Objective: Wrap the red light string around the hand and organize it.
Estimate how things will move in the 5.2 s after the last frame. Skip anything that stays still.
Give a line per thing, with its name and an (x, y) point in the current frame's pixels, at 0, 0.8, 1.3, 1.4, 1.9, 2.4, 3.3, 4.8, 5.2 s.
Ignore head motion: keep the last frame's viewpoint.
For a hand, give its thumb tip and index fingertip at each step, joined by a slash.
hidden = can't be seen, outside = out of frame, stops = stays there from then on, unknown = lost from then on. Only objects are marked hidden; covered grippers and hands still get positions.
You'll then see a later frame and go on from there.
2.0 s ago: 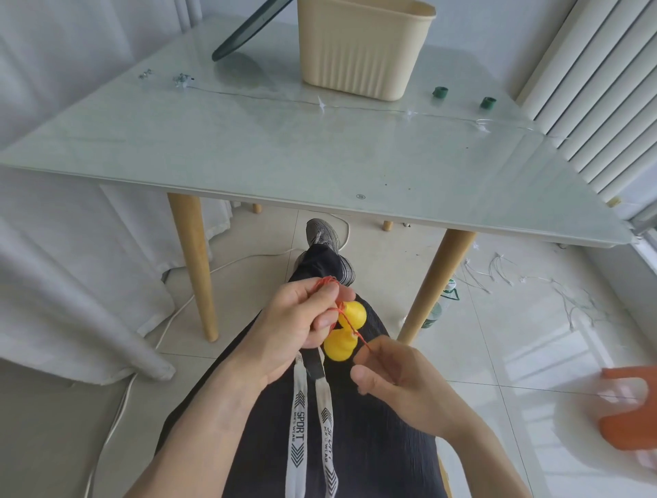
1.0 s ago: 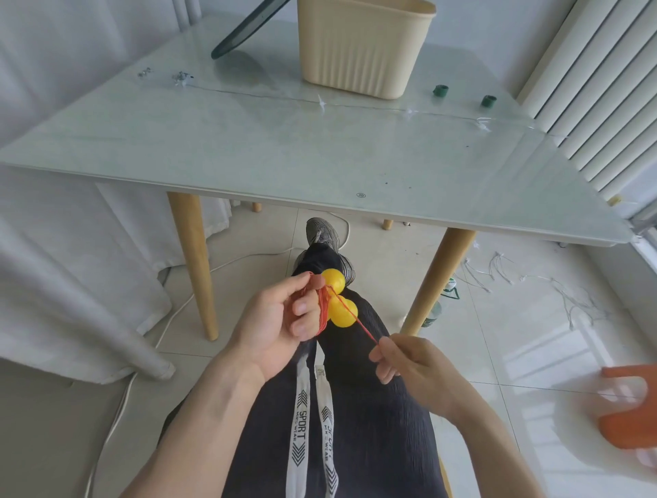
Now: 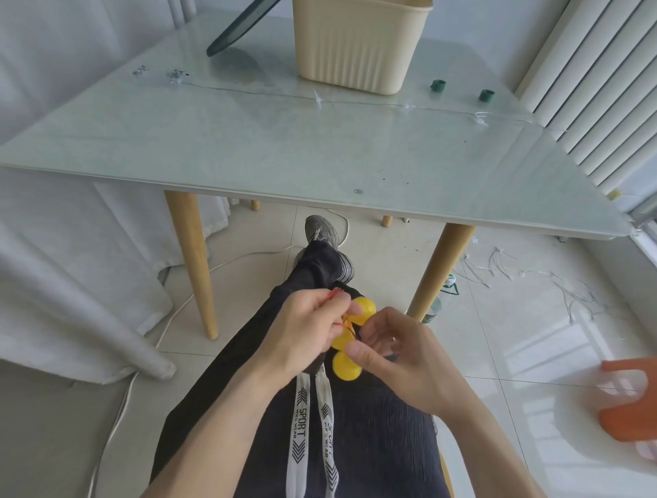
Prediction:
red light string with yellow gourd bulbs: (347, 331) (353, 312) (338, 303) (330, 303) (333, 312) (367, 332) (353, 315) (362, 346) (360, 350)
left hand: (344, 290)/(355, 315) (349, 303)/(343, 330) (311, 275)/(313, 302) (306, 271)/(316, 291) (336, 283)/(355, 290) (368, 305)/(359, 336) (366, 320)/(365, 331) (389, 323)/(392, 349) (358, 304)/(371, 336)
right hand: (345, 345)/(364, 342) (381, 308)/(370, 328) (347, 350)/(348, 364) (357, 349)/(358, 346) (360, 360)/(355, 378) (373, 331)/(375, 311) (408, 306)/(407, 330) (365, 358)/(378, 372) (366, 361)/(378, 349)

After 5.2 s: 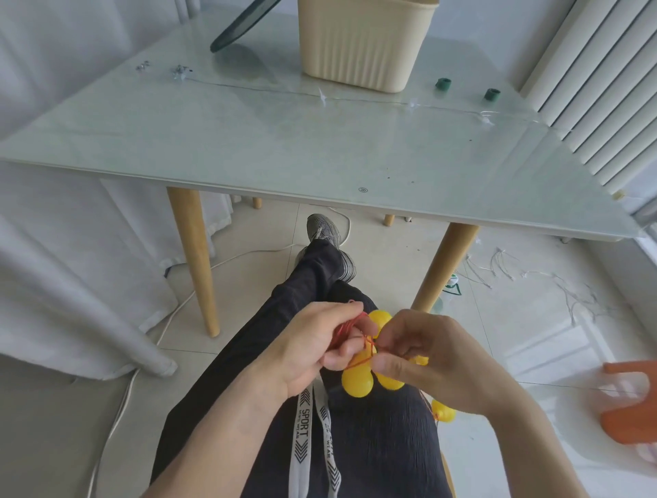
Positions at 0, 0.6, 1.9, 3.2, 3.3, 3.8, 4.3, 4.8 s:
red light string with yellow gourd bulbs: (362, 349) (344, 317) (335, 309) (353, 334) (360, 342) (341, 319) (336, 307) (334, 310)
left hand: (361, 303)/(373, 336) (353, 294)/(363, 307) (320, 277)/(334, 284) (358, 320)/(339, 346) (366, 327)/(351, 360) (303, 270)/(313, 293) (300, 267)/(320, 277) (302, 271)/(325, 280)
right hand: (369, 360)/(380, 348) (410, 339)/(403, 335) (384, 334)/(393, 357) (373, 333)/(383, 353) (386, 318)/(391, 340) (413, 305)/(406, 340) (358, 343)/(362, 368) (363, 349)/(369, 374)

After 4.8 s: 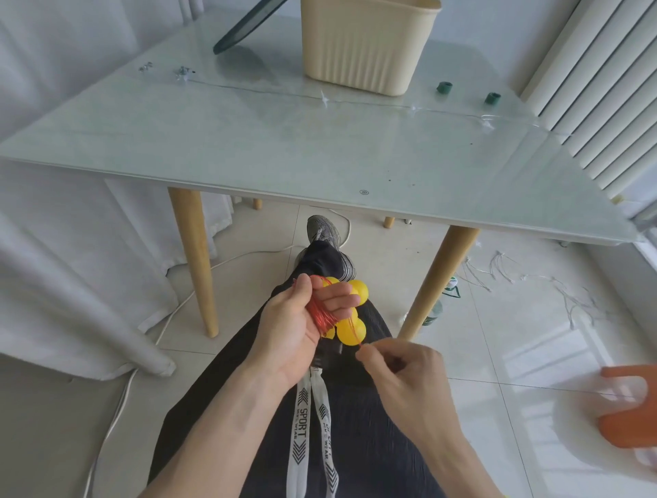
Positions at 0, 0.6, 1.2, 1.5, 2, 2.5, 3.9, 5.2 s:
red light string with yellow gourd bulbs: (336, 312) (352, 313) (353, 329) (365, 366) (359, 346) (348, 336) (347, 317) (363, 370)
left hand: (304, 273)/(327, 282) (365, 312)/(368, 333) (358, 301)/(354, 322) (362, 308)/(351, 347) (335, 288)/(336, 320) (321, 282)/(325, 311) (347, 293)/(359, 307) (368, 313)/(361, 349)
right hand: (364, 352)/(370, 376) (360, 343)/(374, 375) (375, 328)/(375, 342) (366, 317)/(371, 337) (388, 313)/(389, 339) (427, 281)/(430, 305) (352, 351)/(366, 378) (370, 317)/(373, 345)

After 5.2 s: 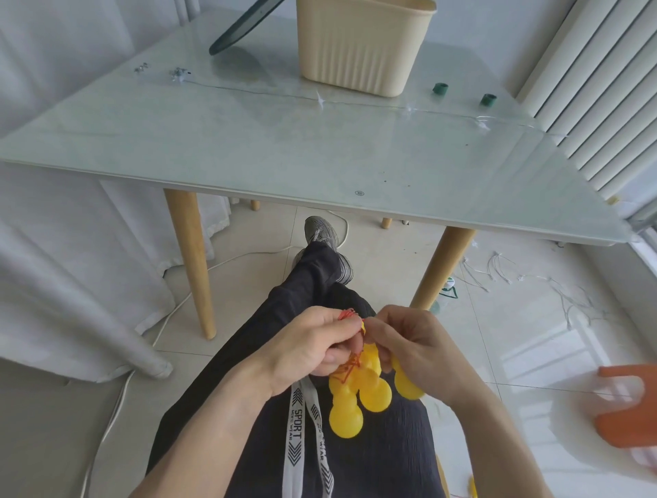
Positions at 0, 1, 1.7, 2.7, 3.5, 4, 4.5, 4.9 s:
red light string with yellow gourd bulbs: (357, 372) (344, 313) (345, 310) (357, 368) (343, 330) (342, 326) (340, 320) (358, 348)
left hand: (363, 314)/(356, 351) (304, 272)/(315, 292) (365, 303)/(358, 331) (358, 314)/(342, 349) (320, 279)/(335, 297) (342, 295)/(357, 310) (331, 294)/(340, 313) (368, 315)/(357, 348)
right hand: (365, 318)/(368, 346) (357, 349)/(350, 363) (364, 333)/(350, 347) (364, 328)/(373, 338) (374, 327)/(367, 352) (356, 338)/(354, 337) (369, 348)/(373, 351) (369, 310)/(364, 320)

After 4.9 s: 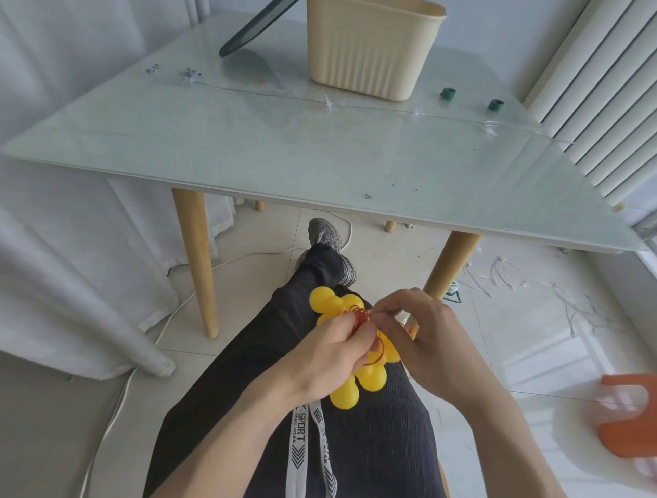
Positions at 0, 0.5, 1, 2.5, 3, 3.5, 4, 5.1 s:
red light string with yellow gourd bulbs: (364, 351) (350, 348) (347, 339) (350, 332) (356, 352) (360, 372) (343, 359) (349, 332)
left hand: (375, 318)/(363, 351) (320, 283)/(322, 311) (322, 284)/(326, 312) (362, 305)/(367, 331) (348, 293)/(358, 332) (358, 313)/(361, 355) (322, 293)/(313, 317) (357, 297)/(370, 320)
right hand: (375, 314)/(371, 323) (396, 315)/(403, 363) (361, 335)/(368, 359) (332, 347)/(375, 339) (381, 318)/(380, 338) (361, 324)/(384, 341) (394, 330)/(404, 347) (361, 350)/(351, 362)

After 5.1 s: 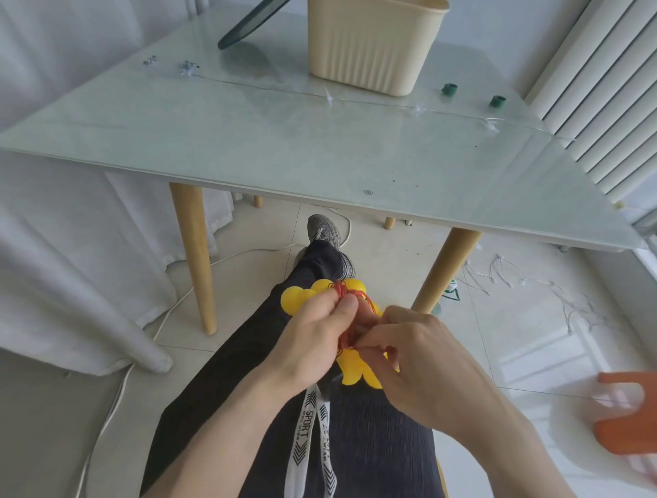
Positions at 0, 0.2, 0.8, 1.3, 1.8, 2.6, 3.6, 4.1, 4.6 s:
red light string with yellow gourd bulbs: (349, 329) (356, 345) (352, 344) (335, 338) (339, 347) (347, 325) (349, 359) (353, 353) (345, 339)
left hand: (357, 294)/(370, 317) (363, 302)/(360, 334) (371, 318)/(368, 336) (315, 280)/(321, 304) (324, 288)/(329, 314) (332, 276)/(342, 295) (355, 299)/(359, 340) (341, 296)/(351, 319) (302, 282)/(325, 297)
right hand: (361, 347)/(350, 359) (348, 353)/(367, 348) (377, 315)/(382, 332) (413, 290)/(423, 312) (428, 260)/(422, 280) (364, 357)/(378, 375) (368, 312)/(374, 326) (411, 286)/(417, 309) (361, 344)/(361, 351)

